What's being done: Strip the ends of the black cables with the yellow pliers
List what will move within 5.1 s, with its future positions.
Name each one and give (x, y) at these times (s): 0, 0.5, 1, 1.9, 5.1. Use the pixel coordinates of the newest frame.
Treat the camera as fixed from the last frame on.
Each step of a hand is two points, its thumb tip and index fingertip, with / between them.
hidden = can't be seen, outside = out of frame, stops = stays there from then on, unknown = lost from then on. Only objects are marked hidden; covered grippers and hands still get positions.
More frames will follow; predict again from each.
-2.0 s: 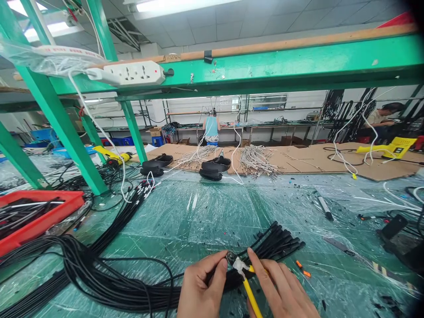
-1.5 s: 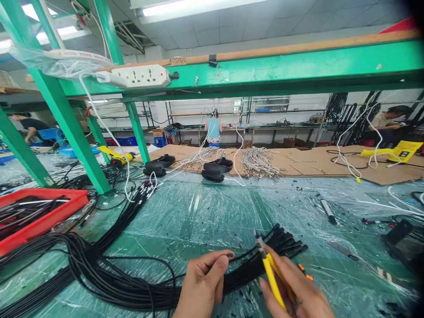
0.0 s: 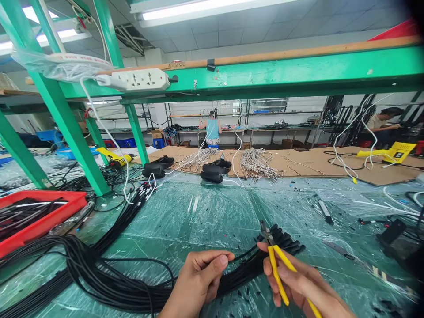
yellow-handled pliers: (274, 253) (305, 244) (256, 277) (269, 281) (255, 289)
black cable: (224, 261) (213, 281) (220, 270) (249, 296) (228, 264)
left hand: (229, 254)/(236, 259) (230, 258)/(236, 258) (231, 256)/(233, 248) (258, 288)/(257, 317) (233, 261)/(233, 276)
right hand: (280, 261)/(262, 246) (304, 242)/(287, 234) (263, 294)/(250, 254) (256, 290)/(250, 283) (250, 300)/(243, 300)

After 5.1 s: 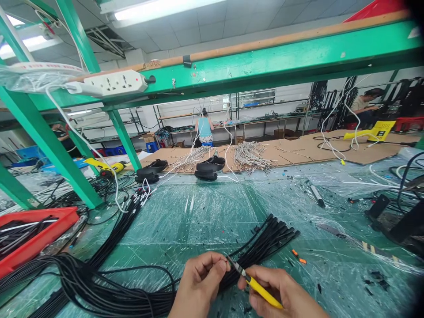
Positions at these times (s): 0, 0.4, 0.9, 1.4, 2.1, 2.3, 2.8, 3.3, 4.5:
yellow-handled pliers: (252, 282) (301, 223) (286, 239) (294, 252) (308, 258) (300, 263) (306, 284) (310, 276) (303, 295)
black cable: (224, 261) (222, 295) outside outside outside outside outside outside outside
small orange and black connector: (301, 260) (301, 260) (306, 271) (309, 280) (326, 298) (325, 298) (329, 304) (332, 310) outside
left hand: (228, 258)/(231, 273) (239, 266)/(242, 268) (267, 300)/(262, 287) (265, 298)/(264, 297) (267, 303)/(268, 298) (270, 305)/(266, 307) (261, 293)/(258, 299) (254, 289)/(256, 292) (248, 277)/(249, 283)
right hand: (247, 294)/(242, 294) (294, 225)/(291, 220) (285, 248)/(287, 241) (299, 267)/(301, 261) (311, 275)/(317, 271) (306, 280)/(309, 276) outside/(317, 295) (334, 294)/(322, 293) outside/(306, 306)

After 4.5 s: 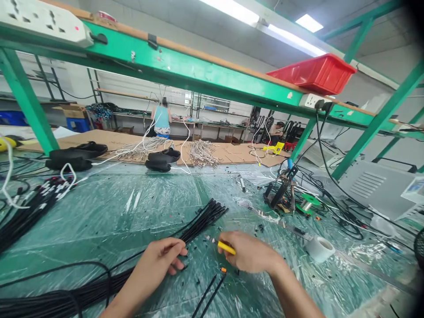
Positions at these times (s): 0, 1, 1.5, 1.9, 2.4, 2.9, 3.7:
yellow-handled pliers: (223, 246) (206, 273) (259, 226) (261, 224) (272, 215) (262, 203) (202, 229)
black cable: hidden hidden hidden hidden (212, 204) (175, 218) (171, 223)
small orange and black connector: (224, 270) hidden hidden hidden (258, 232) stops
left hand: (187, 242)/(187, 249) (184, 240)/(182, 243) (182, 238)/(179, 237) (207, 210)/(204, 216) (219, 205)/(216, 206) (209, 177)/(206, 181) (181, 213)/(186, 225)
right hand: (224, 258)/(223, 252) (219, 287)/(209, 278) (256, 232)/(258, 229) (260, 230)/(262, 227) (265, 210)/(263, 211) (262, 197)/(247, 194) (197, 240)/(194, 218)

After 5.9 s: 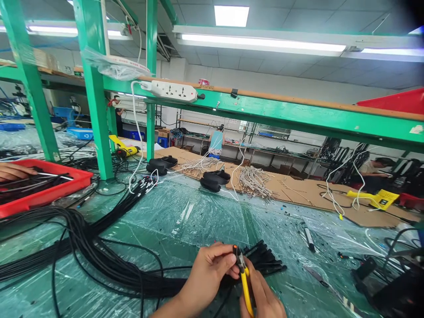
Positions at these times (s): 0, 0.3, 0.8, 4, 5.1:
yellow-handled pliers: (244, 276) (242, 278) (244, 277) (239, 291) (242, 285)
black cable: (233, 265) (233, 266) (230, 260) (227, 256) (229, 255)
left hand: (242, 255)/(246, 259) (243, 260)/(241, 258) (235, 252)/(241, 255) (230, 239)/(236, 252) (233, 242)/(238, 257)
right hand: (249, 292)/(245, 257) (238, 291)/(234, 269) (236, 293)/(230, 297) (240, 312)/(234, 275) (245, 295)/(237, 264)

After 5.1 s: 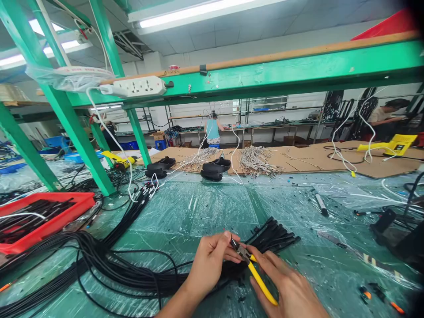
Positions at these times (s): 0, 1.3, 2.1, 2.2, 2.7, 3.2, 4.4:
yellow-handled pliers: (252, 267) (244, 274) (249, 272) (250, 274) (251, 273) (251, 271) (251, 269)
left hand: (232, 229)/(243, 241) (234, 236)/(239, 240) (234, 241)/(242, 249) (236, 239)/(242, 250) (234, 234)/(236, 259) (234, 233)/(237, 259) (236, 232)/(239, 252)
right hand: (257, 276)/(245, 248) (245, 292)/(245, 282) (241, 284)/(244, 288) (241, 284)/(245, 289) (249, 290)/(249, 286) (256, 284)/(245, 258) (245, 277)/(239, 277)

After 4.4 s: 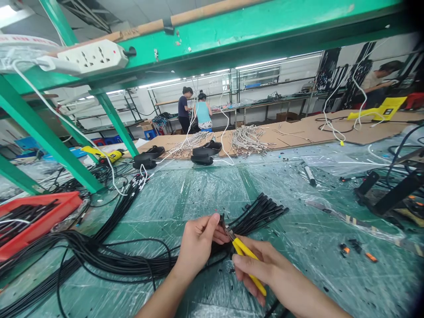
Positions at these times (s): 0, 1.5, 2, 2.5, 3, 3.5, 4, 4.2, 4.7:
left hand: (223, 212)/(228, 231) (223, 216)/(228, 233) (220, 214)/(227, 222) (214, 208)/(222, 225) (221, 211)/(226, 237) (222, 212)/(225, 239) (220, 212)/(227, 228) (221, 213)/(227, 230) (219, 211)/(228, 222)
right hand: (232, 254)/(227, 253) (239, 253)/(232, 225) (234, 247)/(221, 251) (242, 261)/(236, 244) (245, 253)/(237, 227) (246, 255)/(237, 230) (241, 255)/(234, 233) (242, 254)/(236, 229) (233, 256)/(236, 259)

